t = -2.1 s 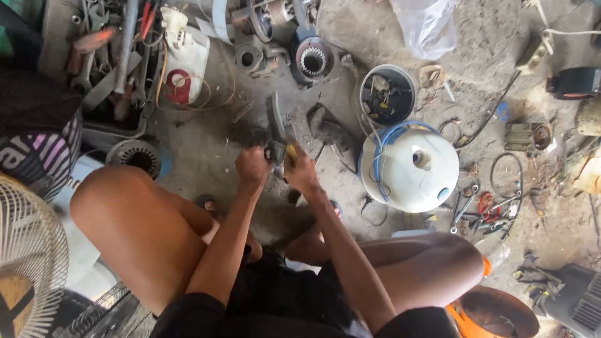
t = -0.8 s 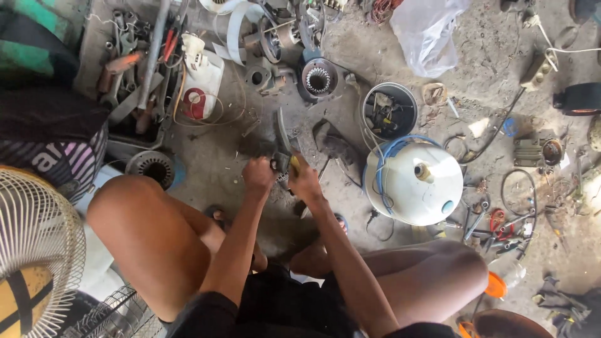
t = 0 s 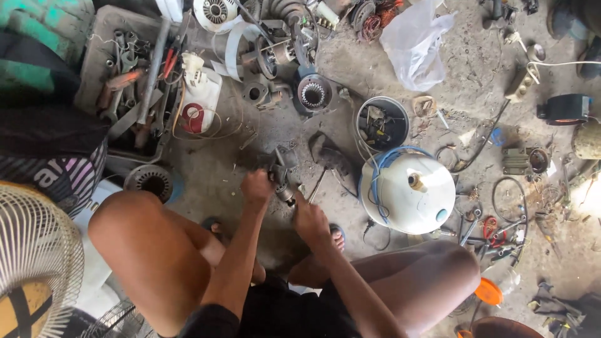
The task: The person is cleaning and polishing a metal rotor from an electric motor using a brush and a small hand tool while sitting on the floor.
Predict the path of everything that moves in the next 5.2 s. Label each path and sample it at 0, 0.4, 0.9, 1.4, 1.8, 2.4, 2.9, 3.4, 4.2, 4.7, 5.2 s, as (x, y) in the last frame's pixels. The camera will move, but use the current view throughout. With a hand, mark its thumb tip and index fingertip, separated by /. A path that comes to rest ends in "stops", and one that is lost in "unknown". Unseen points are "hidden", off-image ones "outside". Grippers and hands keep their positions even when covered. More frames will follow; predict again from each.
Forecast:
metal rotor with fan blades: (280, 179) (281, 181) (282, 182) (286, 179) (286, 187) (309, 173) (278, 229) (287, 241) (292, 241) (291, 248) (282, 265)
yellow-handled wire brush: (292, 185) (292, 178) (291, 171) (341, 186) (360, 206) (360, 206) hidden hidden hidden hidden hidden
left hand: (273, 181)/(265, 182) (270, 177)/(266, 179) (272, 177)/(265, 180) (272, 181)/(265, 180) (272, 190)/(279, 173) (277, 195)/(280, 186) (275, 259)/(273, 214) (270, 277)/(235, 198) (254, 275)/(224, 217) (244, 281)/(224, 227) (244, 282)/(222, 230)
right hand: (297, 211)/(291, 195) (310, 201)/(297, 178) (308, 190)/(297, 170) (335, 196)/(339, 188) (313, 196)/(315, 188) (343, 200)/(341, 238) (357, 288)/(355, 307) (364, 290)/(347, 293) (322, 246)/(324, 238) (343, 247)/(332, 257) (339, 273)/(337, 263)

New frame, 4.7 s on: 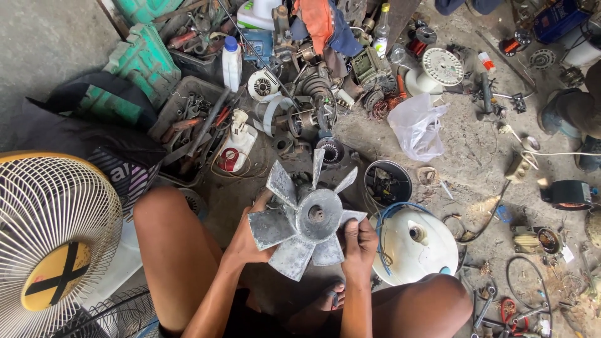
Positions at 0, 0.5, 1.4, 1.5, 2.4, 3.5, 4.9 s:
metal rotor with fan blades: (316, 216) (308, 229) (295, 229) (296, 228) (304, 225) (311, 245) (299, 223)
left hand: (281, 238)/(277, 189) (279, 245)/(274, 196) (278, 252)/(274, 192) (277, 253)/(273, 192) (276, 261)/(277, 195) (284, 263)/(285, 200) (280, 218)/(284, 223)
right hand: (351, 221)/(344, 233) (348, 237)/(347, 235) (335, 249)/(353, 258) (336, 248)/(354, 253) (337, 240)/(341, 230) (352, 250)/(352, 241) (320, 216)/(321, 220)

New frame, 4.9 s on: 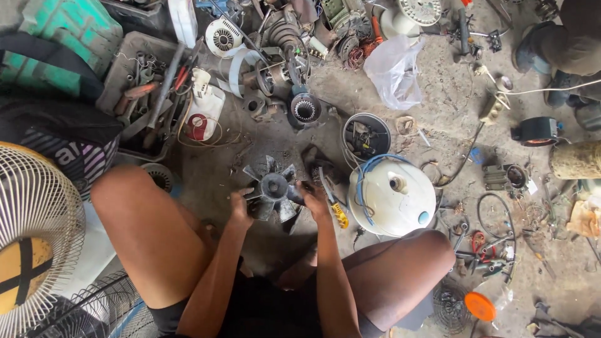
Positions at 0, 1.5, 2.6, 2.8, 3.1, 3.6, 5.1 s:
metal rotor with fan blades: (273, 188) (277, 201) (274, 209) (276, 208) (277, 209) (277, 203) (279, 199)
yellow-handled wire brush: (331, 198) (304, 200) (301, 208) (304, 198) (297, 207) (300, 198) (294, 215)
left hand: (252, 184)/(257, 189) (258, 172)/(250, 179) (261, 190)/(254, 191) (263, 188)/(257, 188) (262, 187)/(257, 187) (261, 184)/(258, 184) (262, 182)/(253, 182)
right hand: (295, 180)/(296, 182) (303, 210)/(300, 204) (311, 223)/(304, 217) (314, 206)/(308, 202) (298, 212)/(297, 209) (305, 208)/(299, 202) (293, 231)/(299, 238)

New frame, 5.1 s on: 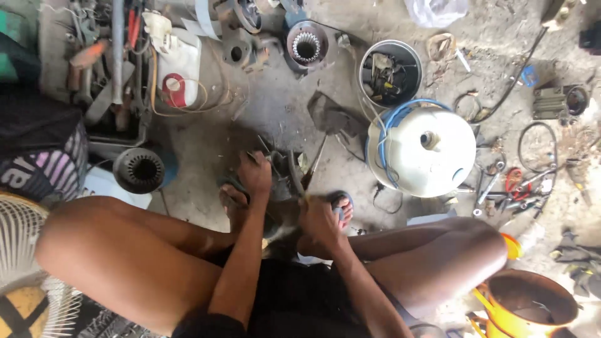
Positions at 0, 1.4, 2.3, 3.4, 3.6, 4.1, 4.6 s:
yellow-handled wire brush: (300, 190) (295, 171) (304, 199) (300, 196) (295, 174) (298, 196) (287, 166)
left hand: (253, 154)/(242, 151) (255, 158)/(249, 155) (254, 160)/(250, 160) (252, 152)/(247, 151) (254, 155)/(247, 153) stops
right hand: (299, 205)/(308, 208) (290, 179)/(293, 190) (311, 209)/(316, 218) (300, 208)/(306, 211) (305, 174)/(297, 186) (301, 210)/(304, 213) (289, 180)/(290, 181)

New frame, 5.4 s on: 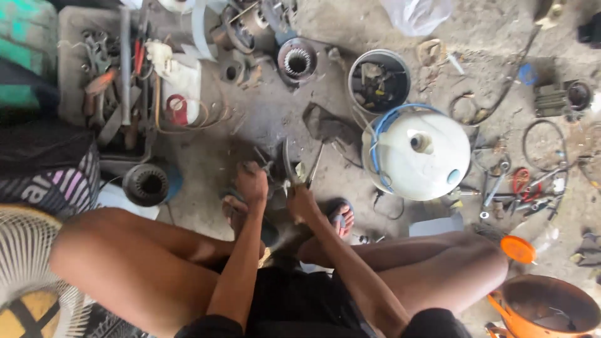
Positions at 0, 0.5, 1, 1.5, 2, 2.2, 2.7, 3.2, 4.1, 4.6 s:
metal rotor with fan blades: (274, 177) (274, 174) (260, 171) (256, 161) (250, 148) (238, 119) (253, 144) (252, 158) (258, 169) (255, 167)
yellow-handled wire brush: (291, 179) (294, 185) (286, 186) (280, 156) (285, 158) (274, 143) (272, 148) (279, 169) (284, 171) (283, 168)
left hand: (251, 160)/(243, 162) (249, 161)/(246, 162) (235, 157)/(231, 157) (230, 148)/(229, 149) (223, 134)/(223, 136) (210, 103)/(207, 104) (224, 128)/(223, 130) (225, 140)/(224, 142) (229, 148)/(229, 150) (226, 148)/(226, 151)
right hand: (294, 192)/(295, 199) (292, 201)/(295, 198) (286, 195)/(287, 198) (282, 168)/(285, 170) (289, 169)/(287, 167) (269, 151)/(280, 158) (274, 154)/(280, 161) (285, 177)/(296, 194) (292, 181)/(300, 182) (291, 181)/(299, 177)

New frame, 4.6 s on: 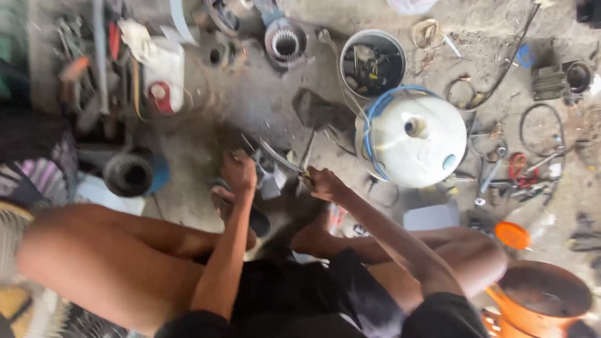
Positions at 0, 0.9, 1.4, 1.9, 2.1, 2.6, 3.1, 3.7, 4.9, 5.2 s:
metal rotor with fan blades: (268, 171) (269, 164) (270, 163) (270, 164) (267, 167) (274, 163) stops
yellow-handled wire brush: (295, 169) (296, 166) (299, 166) (297, 164) (292, 171) (289, 151) (295, 168) (294, 174) (299, 184) (294, 173)
left hand: (238, 152)/(237, 155) (240, 147)/(237, 147) (240, 144)/(238, 146) (240, 143)/(237, 143) (239, 145)/(232, 144) (245, 146)/(241, 143) (244, 140)/(242, 141) (242, 139)/(239, 138) (245, 145)/(246, 147) (245, 145)/(241, 146)
right hand: (304, 182)/(311, 178) (301, 171)/(311, 176) (307, 173)/(318, 176) (307, 171)/(317, 176) (300, 191)/(306, 185) (298, 149)/(297, 163) (300, 187)/(298, 179) (296, 184)/(298, 184) (301, 198)/(304, 201) (299, 183)/(297, 184)

